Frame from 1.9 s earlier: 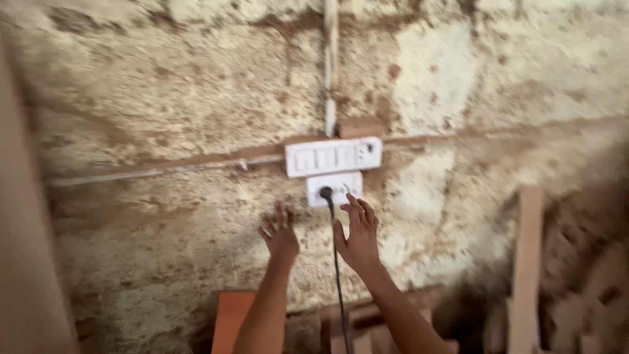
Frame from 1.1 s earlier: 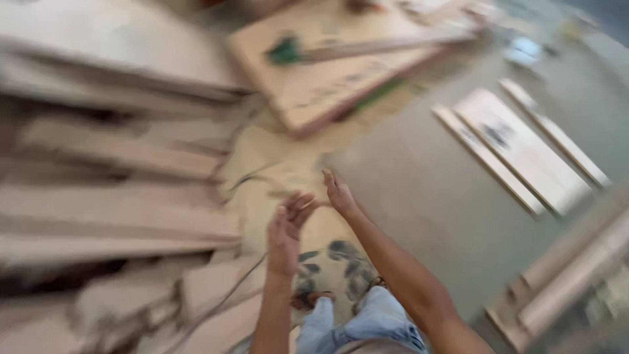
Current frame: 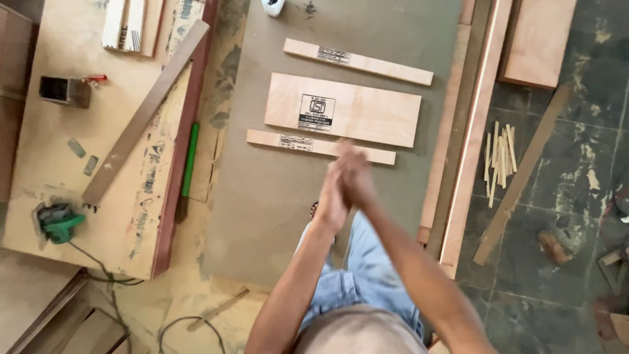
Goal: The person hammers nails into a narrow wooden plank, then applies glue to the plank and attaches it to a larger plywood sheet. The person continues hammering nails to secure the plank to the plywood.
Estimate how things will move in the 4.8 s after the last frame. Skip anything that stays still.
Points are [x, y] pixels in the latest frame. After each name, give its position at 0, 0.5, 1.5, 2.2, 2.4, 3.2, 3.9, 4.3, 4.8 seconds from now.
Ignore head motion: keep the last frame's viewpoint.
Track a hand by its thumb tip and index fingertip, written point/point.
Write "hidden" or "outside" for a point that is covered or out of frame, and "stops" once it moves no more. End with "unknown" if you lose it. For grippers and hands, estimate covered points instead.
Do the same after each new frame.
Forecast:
ball-peen hammer: hidden [133, 113] [133, 113] [133, 113] [133, 113] [133, 113] [90, 143] [155, 164] [148, 171]
small steel nail: hidden hidden hidden hidden hidden hidden [189, 198] [171, 190] [172, 193]
left hand: [335, 164]/[354, 155] [429, 232]/[427, 231] [445, 216]/[450, 228] [199, 170]/[198, 172] [190, 169]/[188, 169] [207, 211]/[205, 216] [188, 199]/[187, 200] [172, 191]/[170, 193] [170, 193]/[171, 195]
right hand: [353, 146]/[347, 164] [468, 166]/[467, 168] [350, 151]/[354, 144] [170, 151]/[171, 153] [164, 156]/[166, 158] [87, 131]/[84, 125] [112, 135]/[115, 135] [164, 157]/[167, 155] [156, 160]/[152, 160]

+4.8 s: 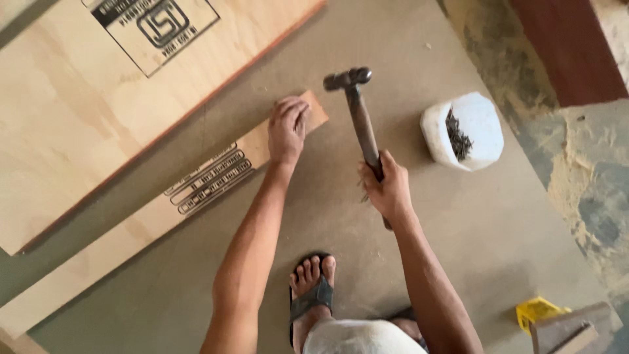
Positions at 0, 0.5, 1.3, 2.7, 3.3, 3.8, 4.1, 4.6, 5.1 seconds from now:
ball-peen hammer: [367, 140] [358, 139] [361, 150] [360, 160] [419, 145] [391, 141] [320, 161] [300, 183] [283, 193]
small steel nail: [308, 106] [311, 106] [311, 107] [351, 78] stops
small steel nail: hidden hidden hidden hidden hidden [365, 145] [249, 170] [240, 173] [244, 174]
left hand: [309, 107]/[306, 104] [311, 108]/[307, 105] [310, 110]/[307, 107] [287, 154]/[280, 138] [363, 148]/[364, 145] [355, 159]/[353, 153] [240, 176]/[238, 174] [230, 181]/[227, 179] [235, 183]/[229, 181]
right hand: [368, 164]/[373, 157] [360, 165]/[369, 155] [359, 173]/[368, 163] [359, 175]/[366, 172] [409, 162]/[414, 167] [386, 157]/[388, 163] [326, 170]/[327, 173] [307, 198]/[311, 199] [294, 205]/[299, 194]

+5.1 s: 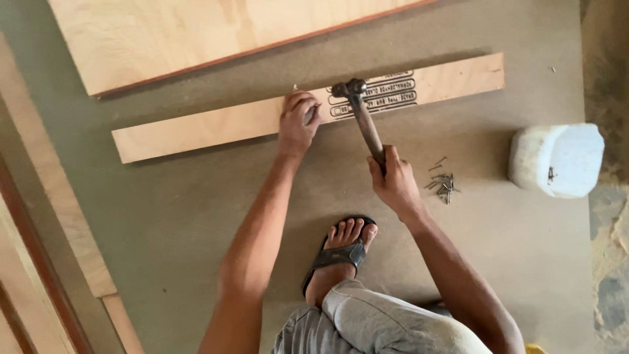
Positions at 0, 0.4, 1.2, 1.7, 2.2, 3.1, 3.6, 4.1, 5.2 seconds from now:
ball-peen hammer: [372, 141] [359, 142] [363, 138] [373, 147] [365, 135] [530, 132] [308, 68] [230, 68] [183, 76]
small steel nail: [318, 105] [317, 102] [317, 108] [310, 77] stops
small steel nail: hidden hidden hidden hidden hidden hidden [187, 109] [113, 83] [121, 96]
left hand: [318, 107]/[315, 102] [316, 108]/[313, 103] [313, 119]/[311, 113] [298, 144]/[300, 121] [293, 145]/[300, 120] [460, 142]/[463, 134] [204, 103]/[203, 99] [147, 79]/[146, 78] [161, 86]/[140, 81]
right hand: [370, 157]/[379, 150] [363, 161]/[372, 151] [368, 159]/[377, 153] [370, 162]/[382, 152] [372, 161]/[381, 155] [510, 144]/[509, 148] [308, 82]/[319, 86] [234, 86]/[244, 83] [189, 97]/[193, 84]

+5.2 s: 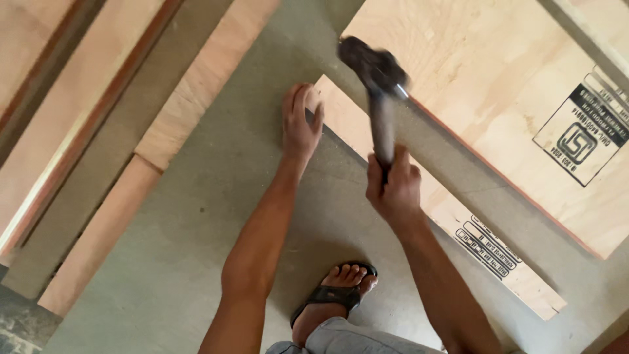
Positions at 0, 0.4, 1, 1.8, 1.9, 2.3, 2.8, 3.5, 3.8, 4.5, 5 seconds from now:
ball-peen hammer: [384, 143] [359, 129] [365, 142] [540, 312] [541, 324] [507, 273] [437, 205] [402, 186] [394, 178] [385, 171] [395, 169]
small steel nail: hidden hidden hidden hidden hidden [464, 235] [398, 139] [393, 129] [390, 127] [385, 126] [420, 149]
left hand: [320, 105]/[310, 88] [335, 158]/[338, 131] [332, 158]/[333, 131] [462, 293]/[465, 291] [460, 293]/[463, 291] [445, 232]/[445, 226] [371, 134]/[371, 130] [366, 130]/[367, 125] [366, 130]/[367, 124] [358, 128]/[362, 122] [342, 130]/[360, 120]
right hand: [373, 158]/[384, 153] [359, 156]/[370, 151] [363, 164]/[372, 162] [526, 310]/[525, 314] [528, 320]/[526, 324] [493, 274]/[488, 278] [426, 211]/[422, 217] [394, 199]/[396, 201] [386, 198]/[394, 196] [379, 189]/[386, 192] [390, 189]/[400, 186]

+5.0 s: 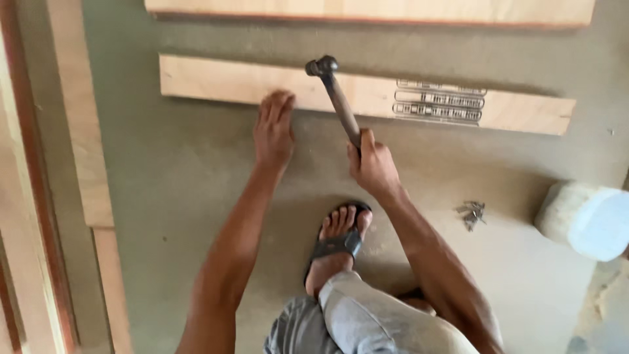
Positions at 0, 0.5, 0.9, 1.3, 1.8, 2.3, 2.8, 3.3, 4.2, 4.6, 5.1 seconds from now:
ball-peen hammer: [347, 118] [350, 112] [442, 134] [512, 166] [559, 187] [498, 137] [405, 147] [398, 148] [408, 152] [419, 157] [429, 168]
narrow wooden plank with black stamp: [366, 95] [366, 95] [415, 96] [493, 105] stops
small steel nail: [355, 97] [414, 106] [468, 114] stops
small steel nail: hidden hidden hidden hidden hidden [468, 145] [391, 111] [388, 108] stops
left hand: [280, 107]/[290, 88] [284, 111]/[286, 92] [325, 112]/[324, 69] [454, 178]/[460, 175] [478, 199]/[483, 195] [414, 135]/[411, 136] [350, 100]/[349, 97] [345, 102]/[344, 98] [347, 104]/[344, 102] [340, 109]/[340, 104] [327, 125]/[333, 105]
right hand: [351, 141]/[361, 133] [353, 139]/[363, 132] [429, 152]/[434, 155] [499, 173]/[500, 180] [544, 187]/[541, 196] [483, 149]/[480, 156] [399, 159]/[401, 166] [394, 161]/[398, 168] [400, 170]/[407, 167] [406, 179]/[412, 173] [401, 172]/[405, 167]

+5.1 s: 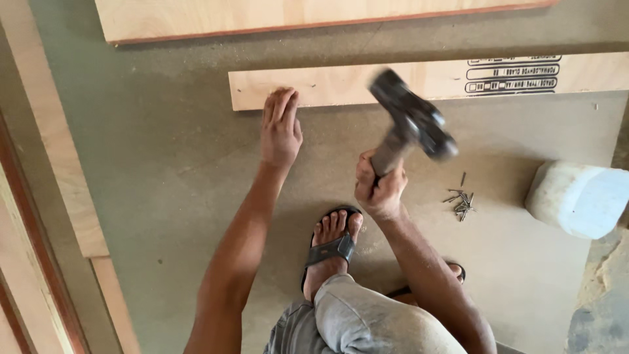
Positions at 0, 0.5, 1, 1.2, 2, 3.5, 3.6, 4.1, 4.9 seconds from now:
ball-peen hammer: [391, 152] [368, 123] [488, 140] [524, 163] [557, 163] [491, 134] [493, 130] [532, 132] [500, 124]
narrow wooden plank with black stamp: [438, 81] [417, 80] [345, 72] stops
small steel nail: hidden hidden hidden hidden [507, 132] [466, 68] [465, 67] [474, 66] [474, 66]
left hand: [292, 115]/[296, 95] [299, 94]/[282, 74] [324, 89]/[327, 64] [458, 159]/[467, 154] [487, 129]/[493, 130] [454, 71]/[451, 68] [454, 72]/[450, 68] [448, 77]/[449, 71] [430, 90]/[440, 76]
right hand: [363, 158]/[369, 153] [365, 144]/[372, 143] [472, 151]/[470, 160] [508, 176]/[505, 178] [543, 166]/[534, 173] [479, 149]/[482, 153] [482, 149]/[486, 153] [506, 152]/[510, 154] [486, 141]/[492, 144]

